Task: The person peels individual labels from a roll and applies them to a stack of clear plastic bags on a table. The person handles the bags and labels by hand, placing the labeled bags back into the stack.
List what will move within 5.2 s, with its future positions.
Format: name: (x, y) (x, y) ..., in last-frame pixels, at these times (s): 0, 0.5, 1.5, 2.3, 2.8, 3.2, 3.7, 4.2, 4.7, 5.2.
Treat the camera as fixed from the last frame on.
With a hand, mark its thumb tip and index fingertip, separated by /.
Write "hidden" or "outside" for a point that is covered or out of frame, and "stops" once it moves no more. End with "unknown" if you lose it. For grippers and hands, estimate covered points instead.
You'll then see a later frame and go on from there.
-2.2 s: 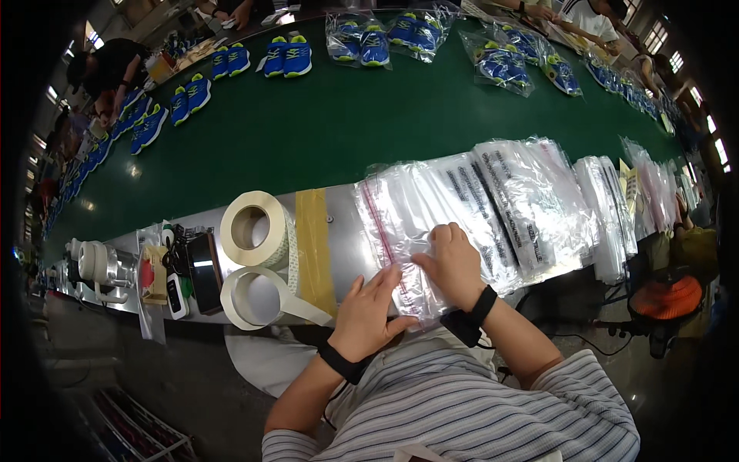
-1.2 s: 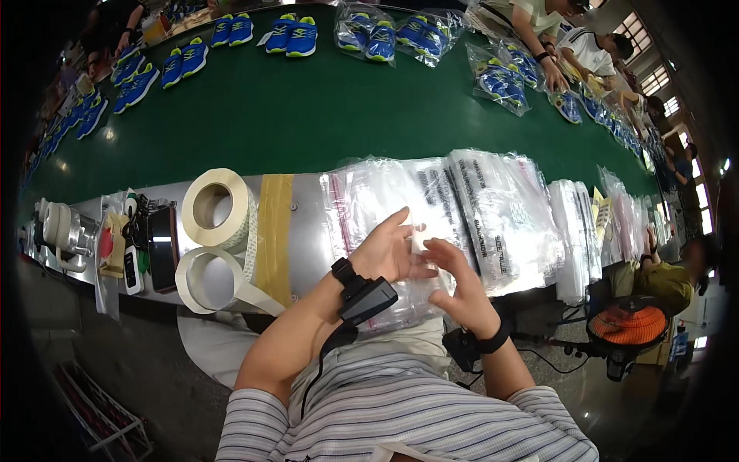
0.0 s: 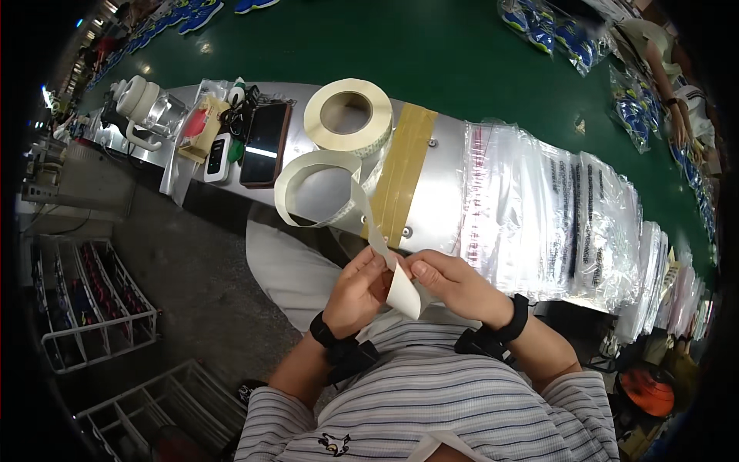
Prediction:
clear plastic bag: (520, 214) (520, 214) (520, 214) (520, 214) (520, 214) (517, 212) (514, 212) (512, 215) (515, 219) (616, 232)
small square label: hidden hidden (403, 238) (407, 239) (463, 278) (481, 244) (497, 208) (509, 180) (511, 170) hidden
small square label: hidden hidden hidden (421, 217) (492, 230) (511, 227) (529, 225) (543, 223) (534, 229) (613, 240)
left hand: (382, 254)/(400, 259) (401, 262)/(397, 248) (381, 223)/(412, 208) (387, 223)/(407, 203) (448, 250)/(466, 218) (482, 291)/(480, 216) (478, 295)/(476, 217) (501, 168)/(544, 214) (506, 163)/(536, 206) (482, 259)/(483, 217)
right hand: (422, 264)/(412, 269) (436, 256)/(433, 244) (439, 241)/(433, 241) (428, 212)/(429, 213) (496, 155)/(488, 149) (498, 225)/(518, 216) (515, 219)/(523, 221) (552, 228)/(543, 227) (521, 266)/(548, 229) (646, 303)/(646, 300)

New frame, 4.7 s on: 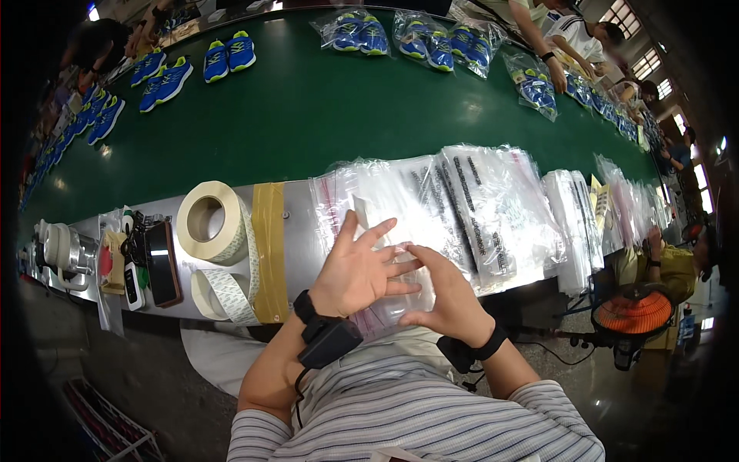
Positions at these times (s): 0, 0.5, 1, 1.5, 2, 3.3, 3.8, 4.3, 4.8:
label roll with trailing strip: (215, 226) (215, 226) (215, 226) (215, 226) (215, 226) (215, 226) (215, 226) (221, 221) (203, 235)
clear plastic bag: (393, 248) (517, 202) (498, 216) (498, 216) (498, 216) (498, 216) hidden hidden hidden
clear plastic bag: hidden (394, 242) (385, 237) (385, 240) (392, 238) (389, 239) (511, 207) (500, 211) (500, 211)
small square label: (359, 211) hidden hidden hidden hidden (400, 238) hidden hidden hidden
small square label: (404, 255) (513, 212) hidden hidden hidden hidden hidden hidden hidden
left hand: (346, 211)/(403, 229) (361, 305)/(355, 263) (376, 336)/(355, 277) (367, 343)/(351, 281) (363, 318)/(337, 247) (382, 200)/(412, 225) (247, 337)/(271, 349) (275, 323)/(260, 318) (297, 331)/(297, 320)
right hand: (407, 293)/(418, 249) (578, 252)/(578, 248) (382, 257)/(395, 249) (366, 252)/(386, 238) (356, 239)/(383, 222) (396, 274)/(405, 237) (567, 248)/(578, 242) (359, 280)/(347, 270) (307, 329)/(307, 324)

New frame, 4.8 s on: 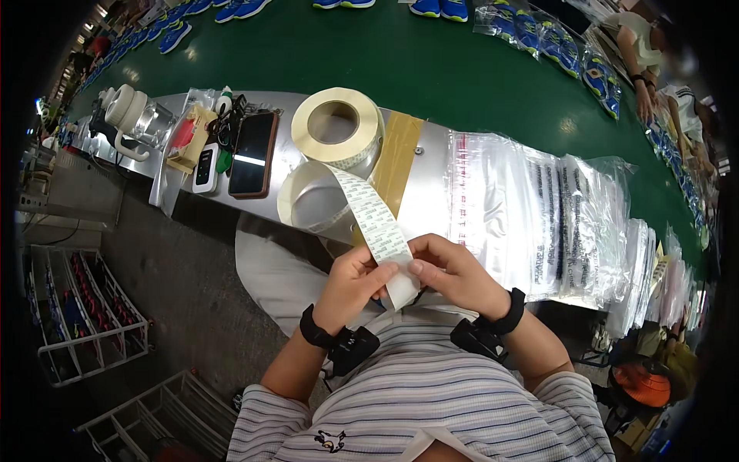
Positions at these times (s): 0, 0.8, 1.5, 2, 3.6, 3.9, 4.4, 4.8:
label roll with trailing strip: (337, 132) (351, 125) (345, 126) (345, 126) (345, 126) (345, 126) (345, 126) (340, 128)
clear plastic bag: (503, 216) (503, 216) (506, 208) (495, 215) (599, 230) (590, 228) (588, 253) (589, 253)
left hand: (393, 266)/(395, 255) (398, 190)/(407, 187) (470, 273)/(470, 231) (462, 257)/(462, 228) (461, 243)/(457, 205) (494, 309)/(515, 267) (492, 293)/(514, 284) (413, 262)/(409, 236)
right hand: (411, 266)/(408, 262) (445, 206)/(449, 209) (482, 210)/(501, 205) (528, 220)/(526, 220) (591, 219)/(611, 195) (583, 177)/(596, 163) (565, 163)/(569, 173) (596, 159)/(594, 161)

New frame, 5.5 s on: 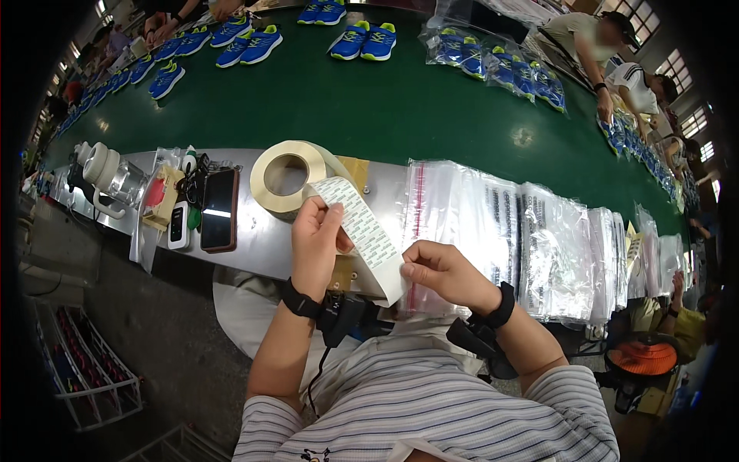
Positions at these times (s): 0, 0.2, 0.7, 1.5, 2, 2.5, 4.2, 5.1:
clear plastic bag: (462, 231) (462, 231) (462, 231) (460, 236) (461, 238) (464, 240) (549, 247) (557, 252)
small square label: hidden hidden (374, 240) (421, 230) (450, 223) (482, 243) hidden hidden
left hand: (343, 208)/(340, 198) (372, 244)/(358, 218) (362, 237)/(366, 237) (429, 309)/(421, 265) (441, 205)/(477, 229) (479, 234)/(487, 235) (490, 239)/(490, 238) (384, 252)/(357, 206)
right hand: (404, 267)/(401, 265) (409, 255)/(405, 251) (412, 254)/(409, 249) (453, 242)/(462, 240) (458, 244)/(460, 241) (494, 253)/(499, 245) (588, 246)/(591, 253) (415, 277)/(417, 258)

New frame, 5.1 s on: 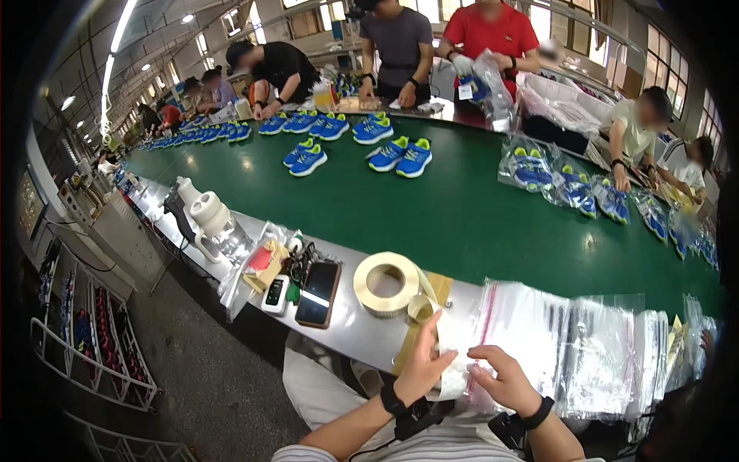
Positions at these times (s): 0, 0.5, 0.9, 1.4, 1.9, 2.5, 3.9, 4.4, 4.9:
small square label: hidden hidden hidden (449, 359) (437, 351) (460, 383) hidden (509, 333) hidden
small square label: hidden hidden hidden hidden hidden (457, 359) hidden (515, 357) (522, 362)
left hand: (449, 354)/(433, 315) (421, 325)/(404, 298) (406, 331)/(392, 307) (450, 363)/(451, 351) (429, 344)/(449, 338) (452, 382)/(457, 364) (479, 399)/(471, 348) (503, 323)/(516, 348) (473, 312)/(510, 332)
right hand: (471, 375)/(475, 360) (448, 382)/(443, 382) (460, 362)/(458, 364) (457, 361)/(459, 359) (469, 370)/(468, 368) (462, 352)/(464, 352) (529, 352)/(529, 356) (560, 347)/(554, 353) (510, 392)/(525, 364)

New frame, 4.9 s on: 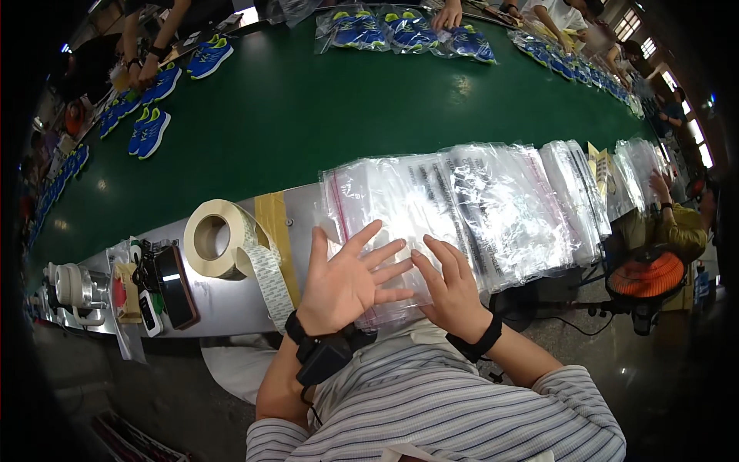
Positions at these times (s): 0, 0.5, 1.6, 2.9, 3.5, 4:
clear plastic bag: (395, 240) (533, 202) (510, 215) (510, 215) hidden hidden
clear plastic bag: hidden (399, 236) (393, 237) (391, 241) (524, 208) (507, 220)
small square label: (413, 256) (524, 210) hidden hidden hidden hidden
left hand: (312, 225)/(382, 224) (391, 312)/(365, 262) (373, 315)/(353, 271) (357, 270)/(375, 269) (282, 318)/(248, 292) (282, 278)/(262, 258)
right hand: (419, 291)/(419, 257) (570, 247)/(582, 239) (407, 238)/(416, 238) (403, 261)/(402, 255) (560, 238)/(575, 226) (326, 321)/(328, 318)

